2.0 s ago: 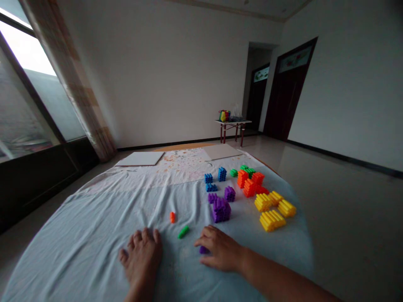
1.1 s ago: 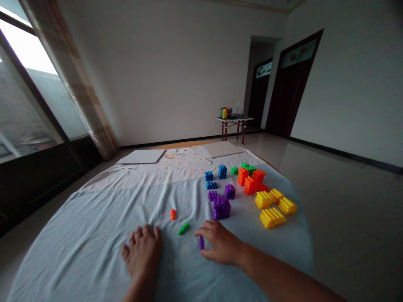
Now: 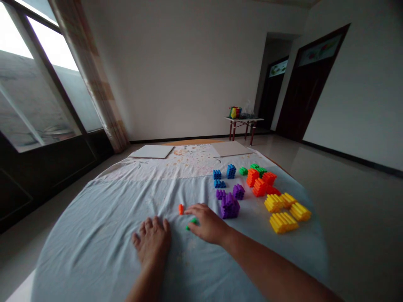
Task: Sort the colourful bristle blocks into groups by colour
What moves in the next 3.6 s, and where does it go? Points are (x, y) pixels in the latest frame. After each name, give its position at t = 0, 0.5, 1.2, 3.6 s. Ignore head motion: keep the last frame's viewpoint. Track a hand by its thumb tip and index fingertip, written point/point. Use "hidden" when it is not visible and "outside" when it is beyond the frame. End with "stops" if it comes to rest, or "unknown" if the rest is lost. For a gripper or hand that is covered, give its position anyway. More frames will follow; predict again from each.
small orange block: (181, 209) (185, 217) (219, 235) (260, 167)
right hand: (190, 224)/(184, 213) (183, 222)/(181, 218) (212, 240)/(221, 239) (262, 170)/(256, 165)

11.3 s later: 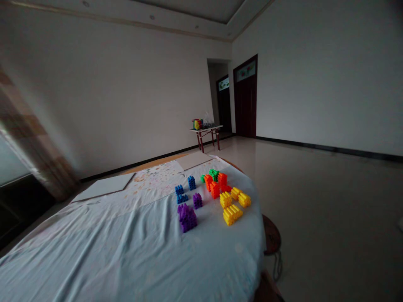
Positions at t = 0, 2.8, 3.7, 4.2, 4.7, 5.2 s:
pile of colourful blocks: (213, 197) (198, 209) (183, 222) (182, 225) (181, 227) (173, 223)
right hand: (241, 276)/(239, 268) (197, 176)/(194, 182) (200, 193)/(202, 200) (202, 193)/(201, 199) (209, 198)/(207, 198) (215, 199)/(213, 199)

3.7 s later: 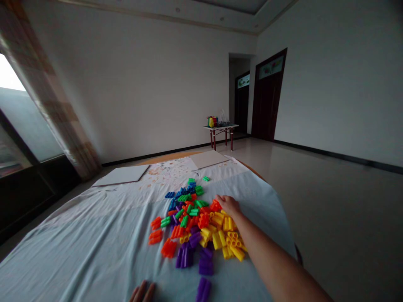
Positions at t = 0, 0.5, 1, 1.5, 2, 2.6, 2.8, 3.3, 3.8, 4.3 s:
pile of colourful blocks: (196, 225) (195, 230) (195, 232) (185, 225) (158, 233) (147, 247) (147, 244) (141, 238) (140, 234) (120, 239)
right hand: (216, 196)/(218, 205) (220, 197)/(217, 204) (227, 203)/(224, 203) (234, 206)/(230, 205) (233, 209)/(230, 207) stops

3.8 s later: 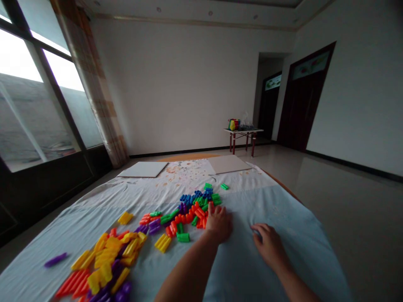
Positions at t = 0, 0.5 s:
pile of colourful blocks: (151, 235) (132, 236)
left hand: (233, 224)/(232, 217) (170, 227)/(171, 227)

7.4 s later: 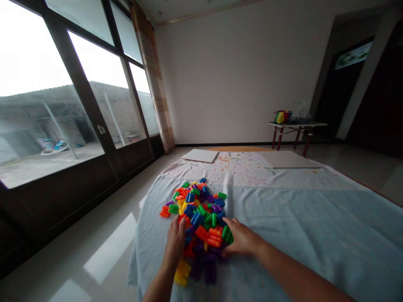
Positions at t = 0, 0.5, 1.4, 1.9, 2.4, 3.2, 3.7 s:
pile of colourful blocks: (198, 225) (198, 223) (194, 220) (197, 217) (198, 214) stops
left hand: (182, 220)/(181, 215) (169, 211)/(170, 209) (184, 249)/(178, 228) (185, 242)/(179, 224) (189, 236)/(183, 218) outside/(271, 270) unknown
right hand: (224, 258)/(223, 220) (221, 212)/(218, 199) (217, 228)/(216, 206) (290, 294)/(279, 260) (336, 278)/(328, 252) (400, 293)/(399, 268) (395, 288)/(396, 266)

